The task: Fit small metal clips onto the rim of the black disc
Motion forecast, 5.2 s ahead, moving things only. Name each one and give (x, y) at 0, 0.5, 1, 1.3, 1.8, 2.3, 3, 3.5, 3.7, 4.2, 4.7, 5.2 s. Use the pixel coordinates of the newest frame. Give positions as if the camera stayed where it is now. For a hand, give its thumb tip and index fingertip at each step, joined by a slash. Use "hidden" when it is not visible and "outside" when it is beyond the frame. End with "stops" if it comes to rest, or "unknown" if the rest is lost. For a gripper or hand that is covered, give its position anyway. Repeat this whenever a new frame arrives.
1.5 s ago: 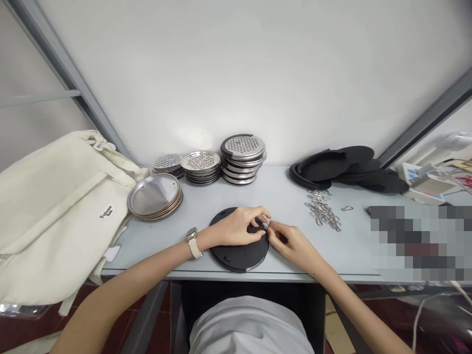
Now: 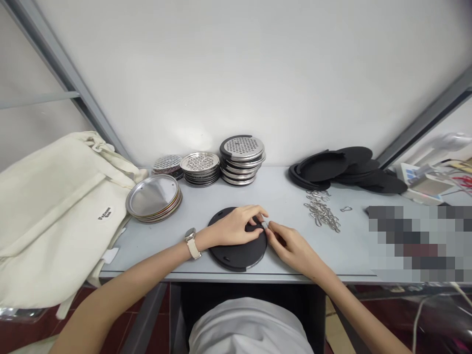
small metal clip: (265, 225) (264, 226) (265, 227) (265, 227) (265, 227) (264, 225) (265, 227) (265, 227) (266, 226) (273, 218) stops
left hand: (260, 231)/(269, 220) (260, 234)/(271, 222) (261, 234)/(273, 223) (262, 234)/(274, 224) (262, 234)/(273, 226) (262, 232)/(272, 227) (262, 232)/(273, 227) (262, 231)/(273, 228) (262, 230)/(273, 225) (270, 218)/(280, 212) stops
right hand: (267, 232)/(275, 243) (268, 232)/(272, 244) (268, 234)/(274, 246) (267, 233)/(276, 245) (267, 232)/(270, 242) (267, 231)/(270, 243) (269, 237)/(272, 244) (269, 233)/(269, 242) (268, 231)/(270, 243) (276, 221)/(279, 232) stops

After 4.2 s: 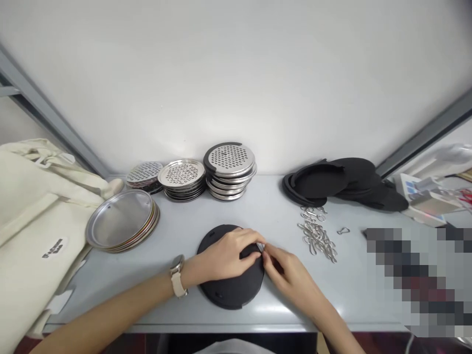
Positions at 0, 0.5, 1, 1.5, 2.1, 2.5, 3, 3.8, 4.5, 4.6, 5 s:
right hand: (264, 254)/(267, 266) (265, 256)/(264, 267) (264, 255)/(264, 264) (265, 259)/(264, 266) (265, 261)/(270, 273) (264, 258)/(267, 269) (264, 262)/(269, 274) stops

